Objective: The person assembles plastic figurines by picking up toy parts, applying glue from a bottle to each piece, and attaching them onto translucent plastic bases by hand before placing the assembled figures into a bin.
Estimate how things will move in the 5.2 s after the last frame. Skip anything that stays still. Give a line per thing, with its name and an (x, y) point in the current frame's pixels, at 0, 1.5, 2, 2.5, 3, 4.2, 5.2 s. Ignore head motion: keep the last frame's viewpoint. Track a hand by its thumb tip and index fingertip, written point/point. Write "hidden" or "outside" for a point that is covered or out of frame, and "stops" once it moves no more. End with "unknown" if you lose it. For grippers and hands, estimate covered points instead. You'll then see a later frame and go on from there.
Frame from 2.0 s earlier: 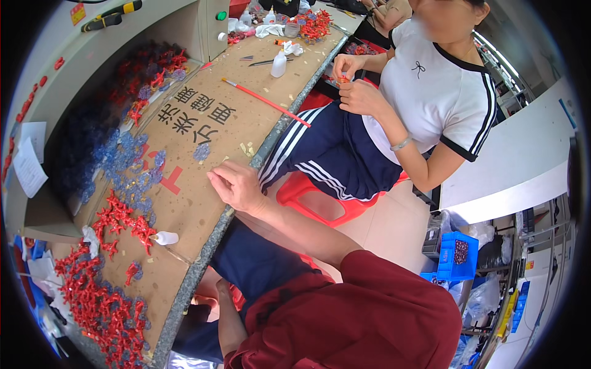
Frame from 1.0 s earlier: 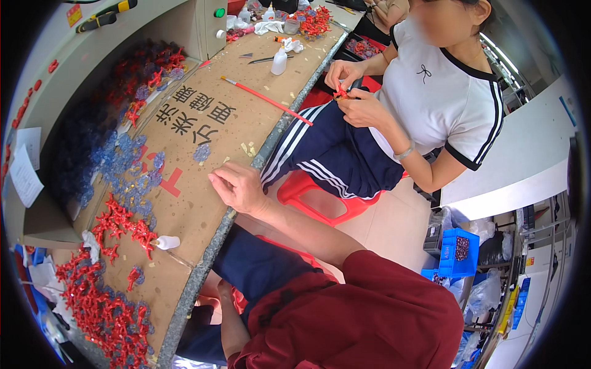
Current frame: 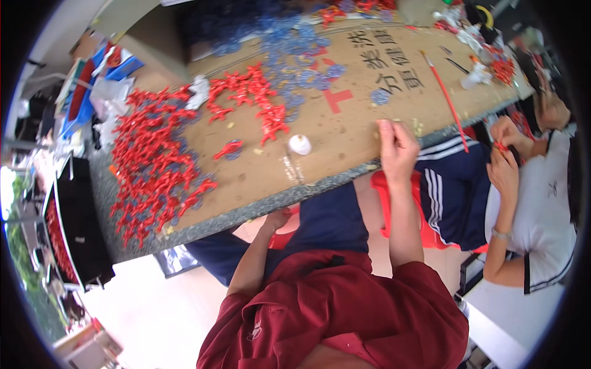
white glue bottle: (299, 144) (311, 143) (309, 165) (292, 174) (301, 193) (312, 203) hidden
red plastic figurine: (270, 134) (267, 144) (264, 189) (272, 196) (279, 195) (258, 198) (262, 195)
left hand: (289, 214)/(287, 211) (275, 150)/(262, 138) (271, 195)/(264, 179) (275, 205)/(269, 192) (265, 197)/(275, 183) (245, 196)/(259, 187) (249, 197)/(267, 180)
right hand: (384, 125)/(383, 124) (303, 154)/(306, 133) (299, 176)/(303, 151) (281, 185)/(282, 163) (289, 199)/(289, 178) (301, 213)/(306, 183) unknown

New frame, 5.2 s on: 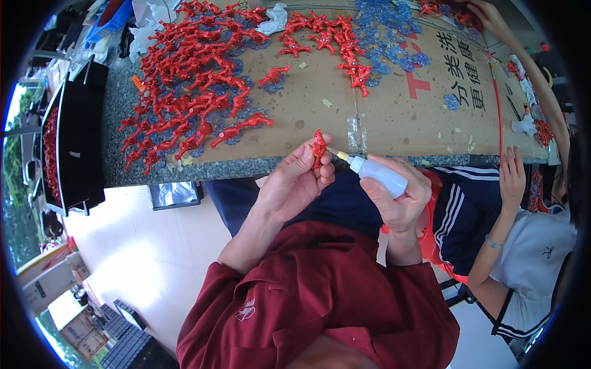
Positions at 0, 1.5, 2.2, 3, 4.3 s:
white glue bottle: hidden (366, 129) (323, 105) stops
red plastic figurine: (319, 149) (307, 158) (319, 162) (338, 158) (343, 170)
translucent blue base: hidden hidden (393, 68) (388, 135) (365, 178)
left hand: (307, 147)/(329, 135) (295, 157)/(310, 145) (309, 162)/(322, 152) (328, 153)/(341, 147) (338, 172)/(341, 161)

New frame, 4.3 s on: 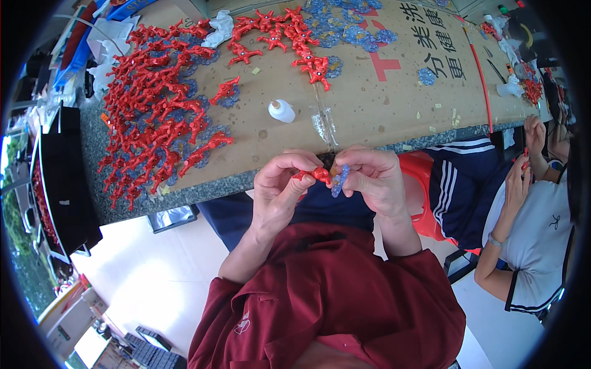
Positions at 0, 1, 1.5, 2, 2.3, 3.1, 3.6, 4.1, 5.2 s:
white glue bottle: (282, 111) (282, 111) (282, 111) (282, 111) (282, 111) (282, 111) (283, 113) (356, 139) (332, 191)
red plastic figurine: (315, 175) (312, 182) (304, 193) (306, 198) (310, 192) (188, 84) (207, 83) (225, 82) (225, 82)
translucent blue base: (340, 180) (327, 192) (324, 206) (327, 209) (328, 201) (202, 86) hidden hidden hidden
red plastic figurine: (243, 54) (243, 54) (243, 54) (243, 54) (243, 54) (243, 54) (250, 54) (248, 129) (270, 167)
left hand: (311, 178)/(311, 167) (313, 190)/(309, 175) (308, 201)/(301, 200) (306, 197)/(309, 200) (310, 185)/(314, 190) (192, 82)/(186, 66) (234, 50)/(245, 39) (243, 135)/(234, 109) (256, 167)/(272, 156)
right hand: (346, 180)/(338, 157) (328, 196)/(334, 178) (321, 212)/(328, 194) (322, 214)/(330, 197) (324, 204)/(330, 190) (306, 146)/(317, 115) (282, 125)/(285, 95) (343, 146)/(352, 118) (314, 199)/(321, 166)

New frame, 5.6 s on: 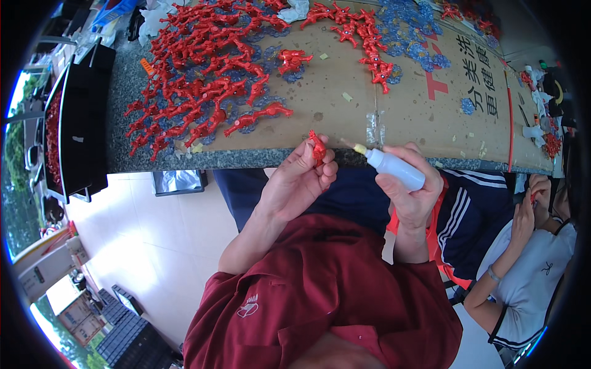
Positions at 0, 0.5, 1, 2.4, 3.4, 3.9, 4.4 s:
white glue bottle: (395, 169) (346, 104) stops
red plastic figurine: (318, 149) (316, 152) (327, 160) (356, 166) (346, 181) (351, 183) (267, 155)
translucent blue base: (393, 74) (393, 74) (402, 85) (376, 178) (362, 194) (365, 197) (292, 161)
left hand: (306, 145)/(325, 140) (306, 153)/(324, 144) (318, 158)/(336, 152) (351, 166)/(353, 152) (347, 189)/(343, 177) (356, 186)/(357, 181) (272, 166)/(261, 144)
right hand: (372, 179)/(385, 150) (339, 113)/(348, 90) (401, 94)/(409, 76) (379, 184)/(384, 167) (358, 198)/(369, 184) (359, 200)/(369, 185) (379, 179)/(386, 154)

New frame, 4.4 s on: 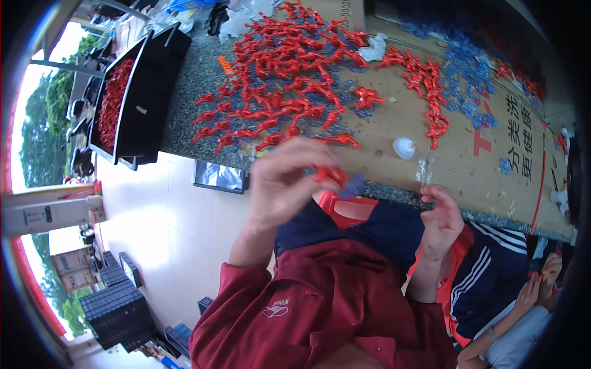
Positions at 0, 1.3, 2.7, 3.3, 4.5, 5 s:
white glue bottle: (404, 148) (473, 190) (447, 221) (441, 222) (413, 142) (412, 143)
red plastic figurine: (436, 130) (428, 132) (392, 181) (393, 181) (381, 186) (394, 192)
left hand: (334, 186)/(330, 165) (435, 144)/(435, 132) (382, 181)/(396, 172) (385, 180)/(399, 170) (369, 188)/(382, 179) (389, 193)/(398, 184)
right hand: (417, 217)/(427, 196) (463, 189)/(472, 178) (425, 220)/(445, 200) (418, 223)/(438, 203) (403, 149)/(413, 132) (472, 122)/(480, 106)

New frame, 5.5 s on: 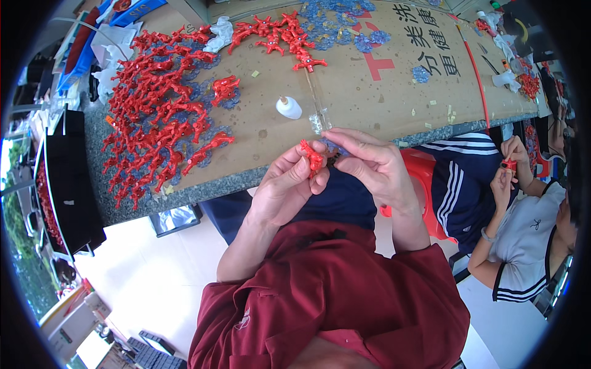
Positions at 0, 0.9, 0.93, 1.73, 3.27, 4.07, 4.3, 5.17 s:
white glue bottle: (288, 107) (288, 107) (288, 107) (288, 107) (288, 107) (288, 107) (298, 108) (345, 147)
red plastic figurine: (312, 158) (314, 170) (313, 170) (307, 186) (161, 168) hidden hidden hidden
translucent blue base: (334, 148) (333, 177) (333, 177) (325, 196) (183, 165) hidden hidden hidden
red plastic figurine: (309, 63) (309, 63) (309, 63) (309, 63) (309, 63) (309, 63) (309, 63) (317, 165)
left hand: (303, 159)/(321, 145) (311, 174)/(311, 160) (311, 174)/(311, 160) (306, 197)/(304, 181) (161, 172)/(149, 153) (94, 149)/(88, 132) (253, 99)/(255, 81) (310, 165)/(314, 144)
right hand: (339, 163)/(331, 138) (339, 178)/(334, 163) (338, 178)/(334, 164) (325, 200)/(329, 183) (342, 157)/(348, 140) (311, 127)/(318, 99) (296, 123)/(301, 96) (329, 155)/(331, 127)

